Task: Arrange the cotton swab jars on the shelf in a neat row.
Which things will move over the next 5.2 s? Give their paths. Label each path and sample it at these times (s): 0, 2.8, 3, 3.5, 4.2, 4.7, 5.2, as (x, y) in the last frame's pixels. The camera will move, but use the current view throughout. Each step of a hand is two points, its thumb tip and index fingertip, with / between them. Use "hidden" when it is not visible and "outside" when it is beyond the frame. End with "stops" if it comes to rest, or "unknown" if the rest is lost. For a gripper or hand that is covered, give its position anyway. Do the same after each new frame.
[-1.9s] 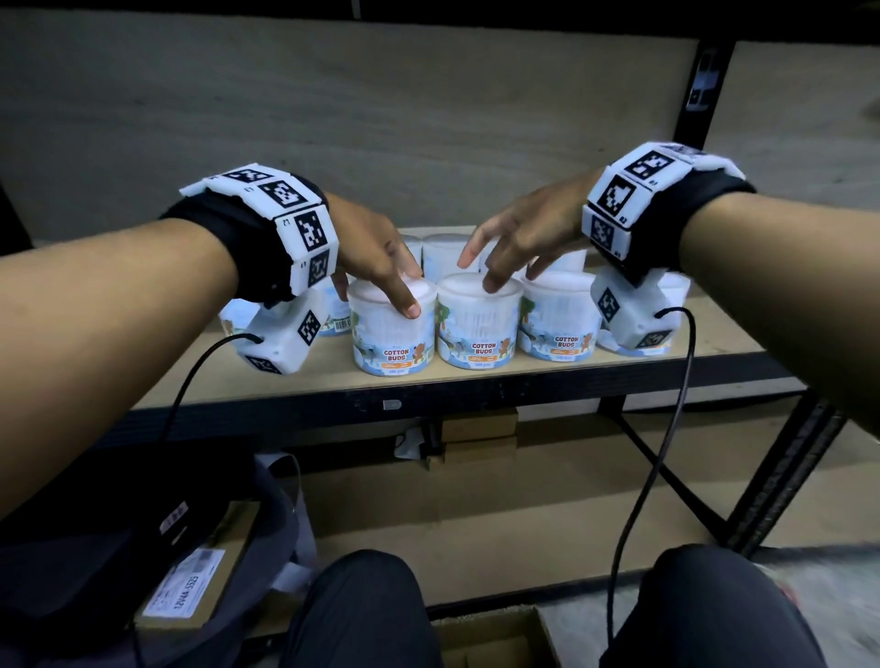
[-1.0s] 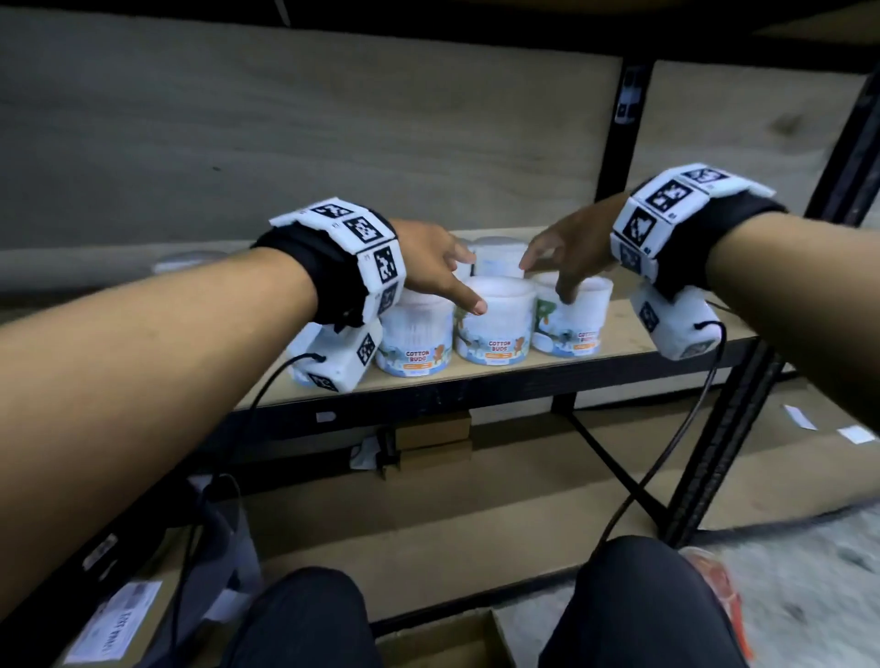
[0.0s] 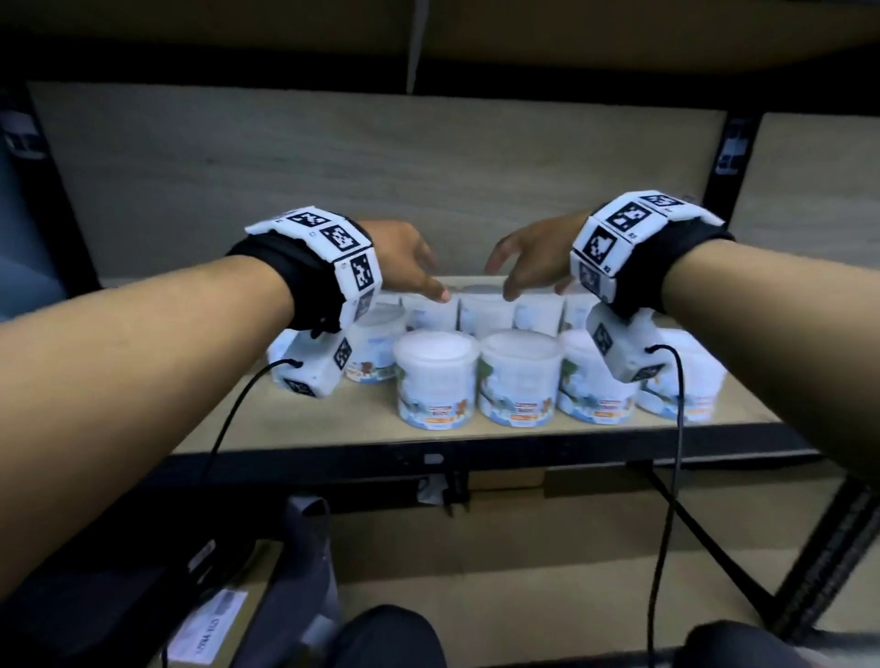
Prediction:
cotton buds jar: (285, 353) (258, 386) (262, 389) (256, 387) (257, 390) (260, 388) (255, 401)
cotton buds jar: (374, 342) (351, 382) (347, 386) (350, 381) (353, 383) (357, 381) (362, 387)
left hand: (453, 290)/(434, 259) (289, 365)/(291, 352) (311, 356)/(281, 344) (266, 379)/(302, 330) (267, 377)/(292, 352) (276, 379)/(291, 350) (442, 355)/(430, 318)
right hand: (507, 290)/(493, 270) (323, 364)/(335, 330) (331, 371)/(322, 348) (319, 351)/(309, 321) (331, 367)/(312, 341) (324, 363)/(320, 323) (483, 370)/(457, 326)

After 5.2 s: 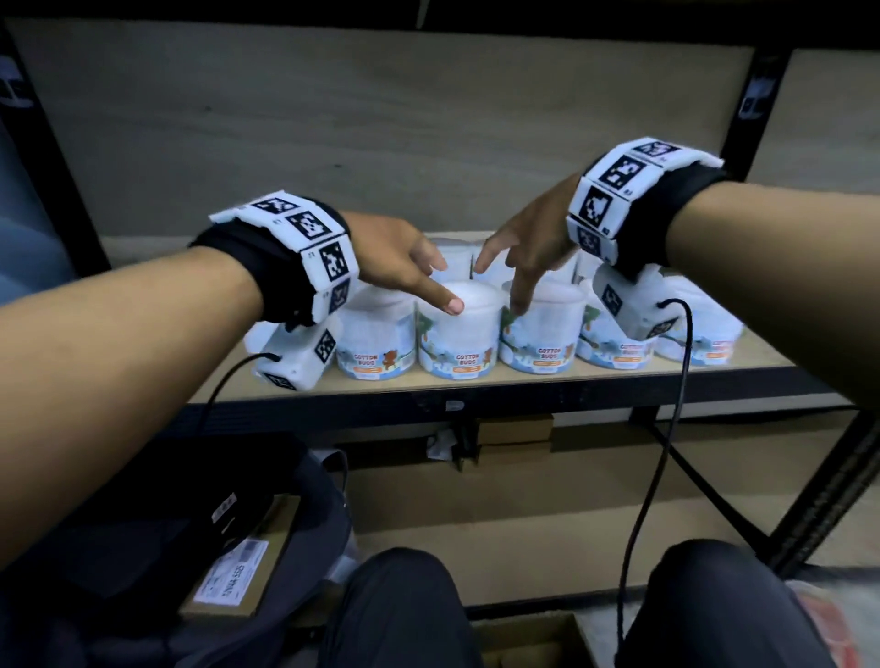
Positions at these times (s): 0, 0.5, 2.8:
cotton buds jar: (459, 331) (455, 329) (453, 363)
cotton buds jar: (540, 328) (539, 327) (523, 339)
left hand: (463, 300)/(446, 267) (492, 326)/(473, 306) (606, 252)/(560, 253)
right hand: (503, 316)/(474, 276) (525, 326)/(495, 283) (614, 250)/(600, 241)

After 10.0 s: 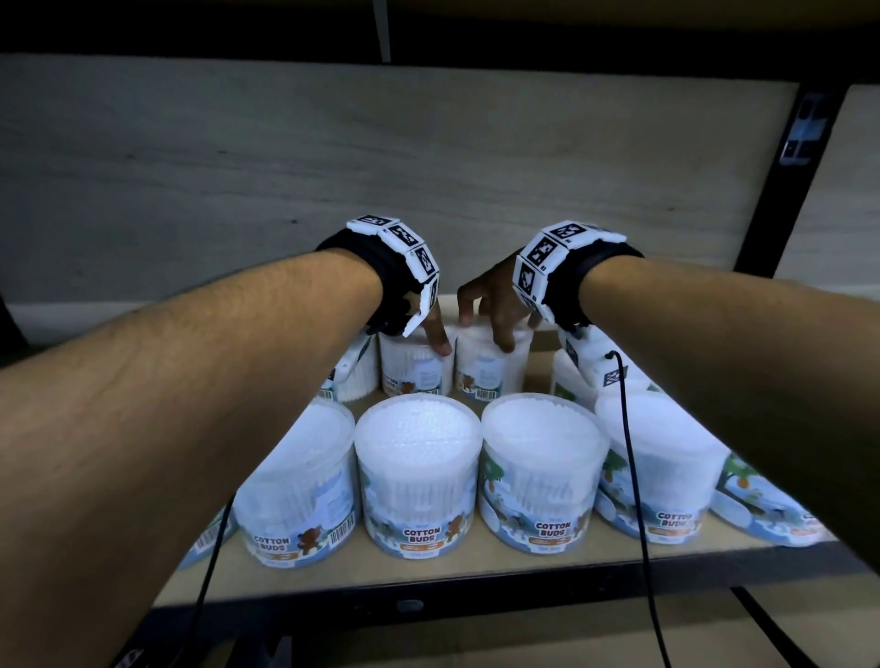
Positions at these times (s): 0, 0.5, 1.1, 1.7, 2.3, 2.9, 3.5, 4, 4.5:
cotton buds jar: (492, 359) (491, 359) (485, 362) (489, 366) (497, 371) (507, 377) (510, 378) (488, 377) (488, 377)
cotton buds jar: (417, 361) (416, 359) (412, 364) (413, 364) (411, 368) (414, 374) (411, 374) stops
left hand: (441, 358)/(402, 328) (437, 349)/(440, 306) (444, 353)/(415, 326) (443, 350)/(416, 332) (455, 347)/(425, 323) (451, 367)/(421, 342) (436, 375)/(405, 346) (332, 318)/(332, 277) (231, 309)/(250, 277)
right hand: (515, 347)/(472, 323) (461, 329)/(472, 302) (497, 351)/(458, 314) (475, 341)/(465, 311) (494, 370)/(471, 350) (499, 384)/(478, 362) (494, 369)/(474, 356) (412, 324)/(406, 314) (307, 308)/(331, 299)

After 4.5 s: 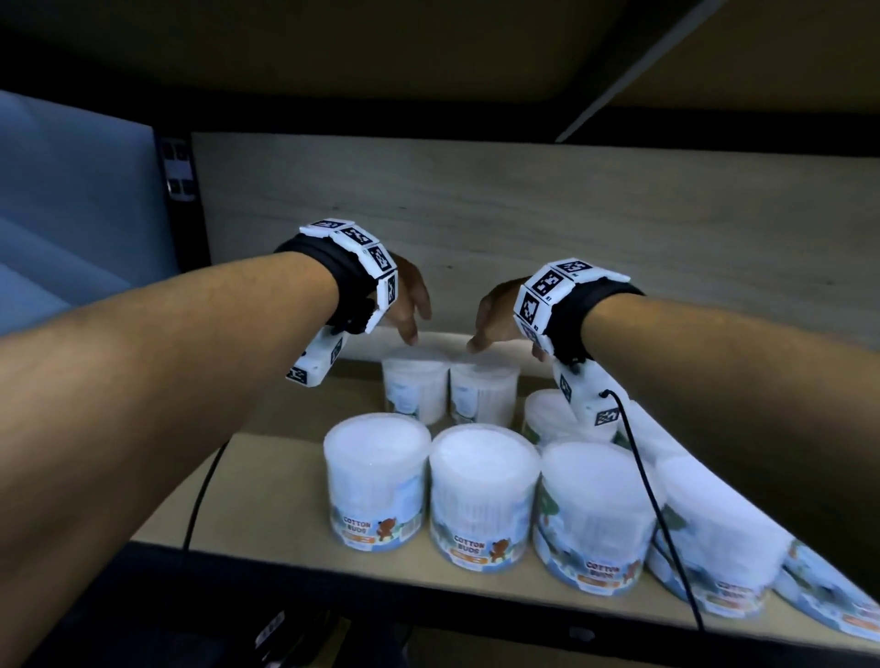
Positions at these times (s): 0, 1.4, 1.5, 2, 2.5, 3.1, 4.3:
cotton buds jar: (484, 388) (473, 397) (473, 393) (473, 396) (468, 397) (475, 402) (486, 409)
cotton buds jar: (415, 384) (405, 394) (403, 391) (402, 393) (397, 392) (399, 397) (404, 401)
left hand: (417, 339)/(425, 312) (446, 385)/(403, 368) (440, 384)/(418, 352) (414, 392)/(427, 368) (444, 393)/(409, 372) (430, 397)/(403, 373) (440, 403)/(423, 385)
right hand: (477, 345)/(490, 338) (454, 371)/(450, 361) (440, 353)/(450, 343) (428, 390)/(451, 367) (458, 385)/(443, 364) (447, 399)/(444, 379) (472, 380)/(453, 370)

